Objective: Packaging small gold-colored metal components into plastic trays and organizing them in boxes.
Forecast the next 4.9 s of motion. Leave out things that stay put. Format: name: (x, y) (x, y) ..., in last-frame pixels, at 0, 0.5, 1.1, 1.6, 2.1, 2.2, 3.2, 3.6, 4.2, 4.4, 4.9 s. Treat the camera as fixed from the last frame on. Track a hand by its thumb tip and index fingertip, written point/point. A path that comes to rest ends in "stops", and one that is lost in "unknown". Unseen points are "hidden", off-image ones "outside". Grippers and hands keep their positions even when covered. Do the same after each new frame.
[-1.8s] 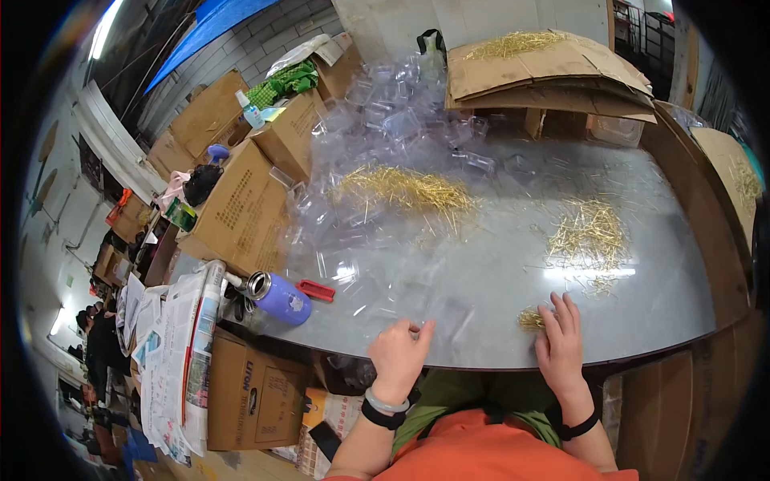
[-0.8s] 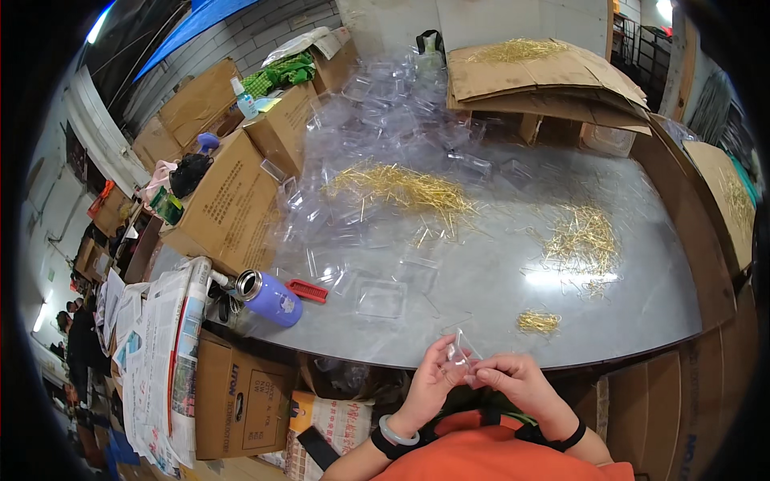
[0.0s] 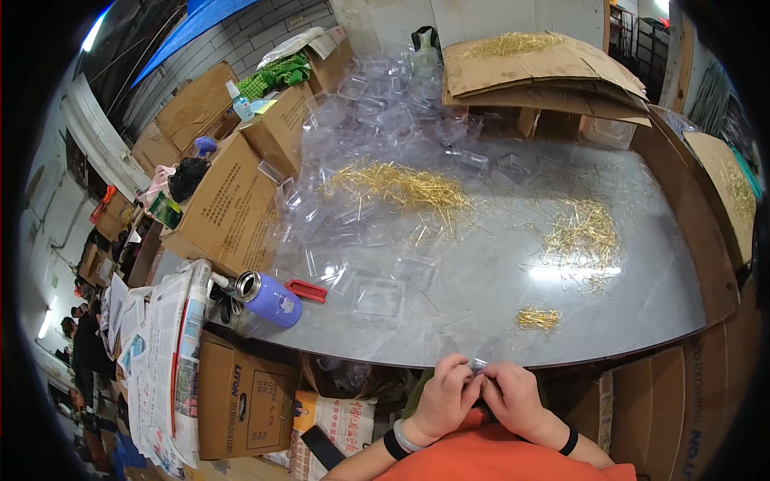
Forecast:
clear plastic tray: (479, 362) (491, 357) (338, 255) (341, 270) stops
clear plastic tray: hidden hidden hidden (396, 350) (403, 357) (404, 358) (468, 333) (464, 335) (490, 327) (505, 319) (481, 395)
small bunch of gold pins: (538, 319) (538, 319) (538, 319) (538, 319) (538, 319) (538, 319) (538, 319) (538, 319) (522, 326) (524, 325) (517, 331)
left hand: (476, 377)/(470, 366) (485, 384)/(484, 377) (383, 327)/(377, 300) (379, 349)/(383, 335) (381, 359)/(385, 345) (382, 359)/(387, 345) (441, 321)/(461, 319) (434, 324)/(455, 322) (455, 318)/(473, 315) (472, 311)/(488, 307) (472, 394)/(481, 380)
right hand: (480, 384)/(483, 373) (489, 376)/(490, 369) (486, 374)/(485, 366) (450, 358)/(454, 323) (432, 360)/(435, 319) (434, 364)/(436, 324) (516, 374)/(513, 361) (521, 364)/(522, 357) (522, 336)/(526, 315) (524, 336)/(529, 316) (520, 341)/(519, 324)

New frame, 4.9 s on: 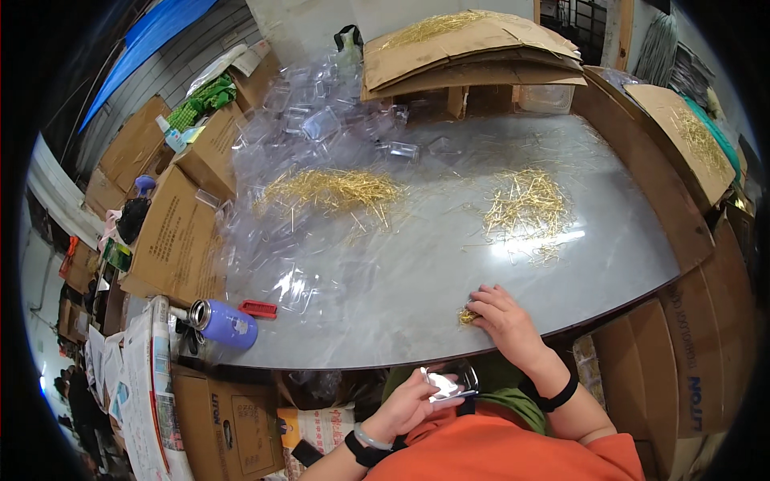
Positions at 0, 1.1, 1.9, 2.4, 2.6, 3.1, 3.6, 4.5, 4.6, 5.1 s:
clear plastic tray: (449, 384) (432, 332) (445, 334) (458, 334) (463, 327) (467, 331) (459, 333) (403, 299) stops
small bunch of gold pins: (469, 315) (433, 333) (446, 336) (457, 334) (463, 329) (467, 332) (459, 333) (405, 298) stops
left hand: (439, 384)/(447, 369) (440, 345)/(434, 310) (436, 348)/(434, 315) (443, 351)/(439, 319) (454, 351)/(454, 319) (456, 351)/(456, 315) (457, 355)/(458, 321) (416, 327)/(401, 298) (418, 326)/(402, 297) (415, 320)/(402, 293)
right hand: (477, 324)/(472, 307) (450, 347)/(438, 336) (461, 332)/(453, 323) (480, 324)/(479, 300) (473, 311)/(472, 294) (473, 315)/(475, 307) (468, 328)/(469, 316) (522, 218)/(511, 199) (535, 221)/(527, 195) (501, 262)/(494, 250)

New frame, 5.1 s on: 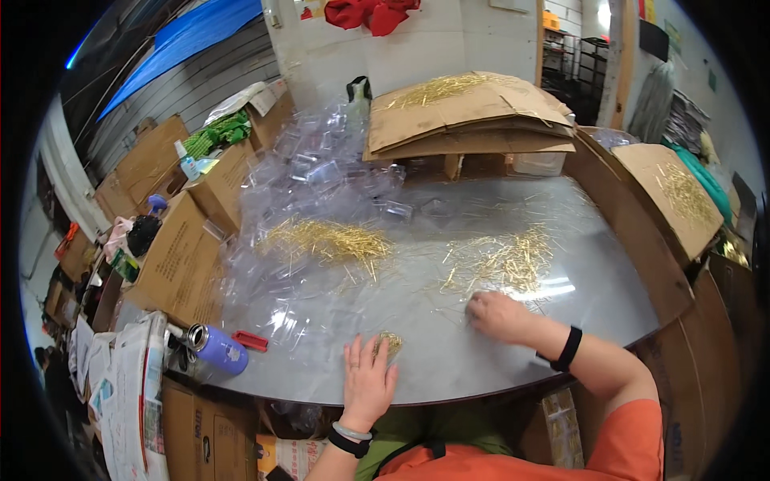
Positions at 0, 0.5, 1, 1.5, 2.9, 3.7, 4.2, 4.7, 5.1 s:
small bunch of gold pins: hidden hidden hidden hidden (459, 325) (459, 325) (465, 296) (453, 319) (449, 324)
left hand: (395, 368)/(385, 342) (403, 368)/(391, 343) (399, 381)/(394, 358) (450, 383)/(429, 349) (454, 380)/(446, 348) stops
right hand: (481, 319)/(475, 308) (523, 280)/(513, 264) (479, 349)/(489, 315) (465, 346)/(477, 313) (514, 285)/(516, 268) (515, 279)/(505, 268) (485, 282)/(471, 275) (469, 308)/(474, 277) (463, 355)/(466, 325)

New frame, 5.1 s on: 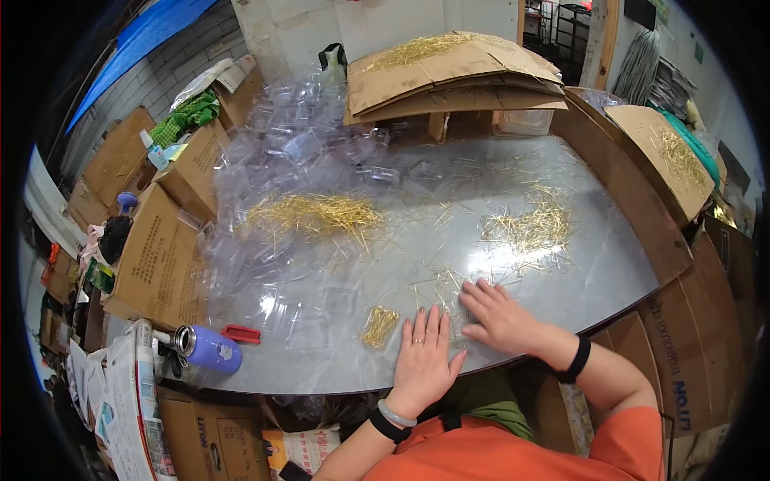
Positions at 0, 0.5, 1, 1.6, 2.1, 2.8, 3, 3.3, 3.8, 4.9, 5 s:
small bunch of gold pins: (450, 292) (446, 297) (444, 302) (448, 303) (456, 319) (465, 335) (467, 336) (466, 337) (450, 342) stops
left hand: (463, 352)/(443, 315) (466, 354)/(441, 315) (464, 355)/(439, 314) (452, 351)/(441, 322) (446, 352)/(451, 339) (445, 348)/(454, 321) (445, 349)/(455, 322) (449, 352)/(452, 322) (455, 359)/(419, 318) (453, 360)/(439, 321) (455, 360)/(439, 320)
right hand: (467, 325)/(466, 292) (469, 331)/(471, 306) (491, 325)/(486, 308) (478, 336)/(478, 323) (464, 325)/(470, 308) (488, 314)/(480, 300) (494, 304)/(491, 292) (479, 323)/(476, 306) (477, 346)/(472, 330) (464, 342)/(476, 305) (455, 332)/(464, 299)

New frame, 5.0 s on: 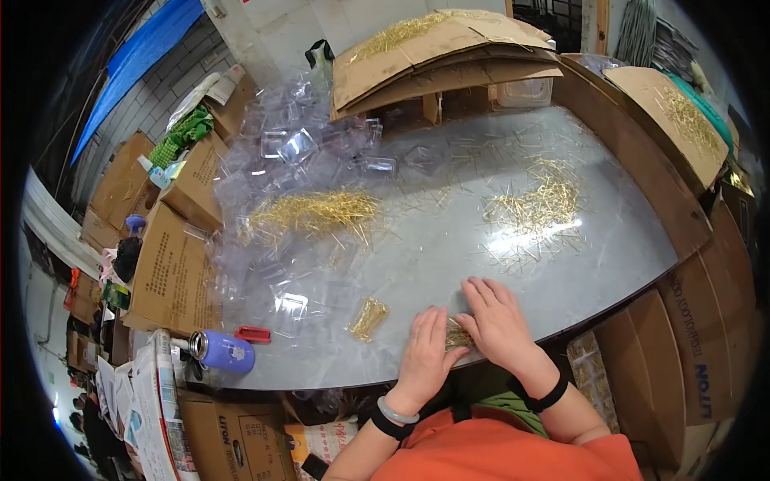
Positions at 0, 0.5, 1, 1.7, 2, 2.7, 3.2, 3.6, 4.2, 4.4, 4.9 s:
small bunch of gold pins: (457, 333) (467, 330) (468, 330) (457, 333) (452, 333) (456, 330) (456, 330) (466, 334) (471, 331) (468, 330) (481, 327)
left hand: (462, 350)/(442, 309) (461, 344)/(447, 304) (462, 344)/(459, 312) (455, 352)/(443, 300) (443, 361)/(425, 314) (451, 343)/(445, 313) (449, 353)/(439, 318) (454, 343)/(458, 319) (466, 352)/(459, 307) (465, 346)/(451, 301) (476, 353)/(473, 310)
right hand: (459, 321)/(467, 286) (476, 345)/(468, 311) (486, 338)/(471, 308) (465, 350)/(457, 308) (467, 344)/(460, 316) (469, 345)/(461, 317) (469, 347)/(463, 317) (474, 349)/(466, 317) (476, 344)/(471, 308) (477, 346)/(468, 309) (501, 344)/(503, 309)

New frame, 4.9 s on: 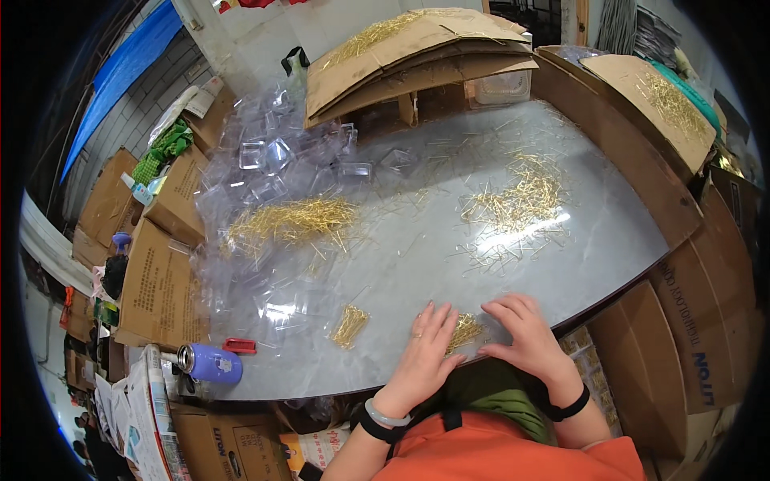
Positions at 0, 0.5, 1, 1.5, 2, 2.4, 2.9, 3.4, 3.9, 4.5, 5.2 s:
small bunch of gold pins: (464, 329) (468, 328) (462, 316) (452, 329) (454, 329) (451, 333) (452, 330) (454, 334) (451, 329) (441, 331) (429, 339)
left hand: (461, 356)/(455, 312) (461, 346)/(459, 314) (455, 333)/(446, 309) (459, 351)/(442, 313) (452, 347)/(446, 312) (446, 345)/(444, 313) (443, 346)/(443, 314) (458, 349)/(446, 309) (434, 339)/(442, 317) (433, 350)/(432, 308) (424, 362)/(408, 314)
right hand: (485, 346)/(485, 310) (487, 331)/(487, 325) (468, 366)/(460, 350) (465, 343)/(452, 306) (457, 352)/(448, 304) (451, 350)/(451, 300) (468, 329)/(456, 303) (472, 325)/(462, 307) (463, 321)/(455, 309) (459, 337)/(440, 308) (452, 353)/(439, 319)

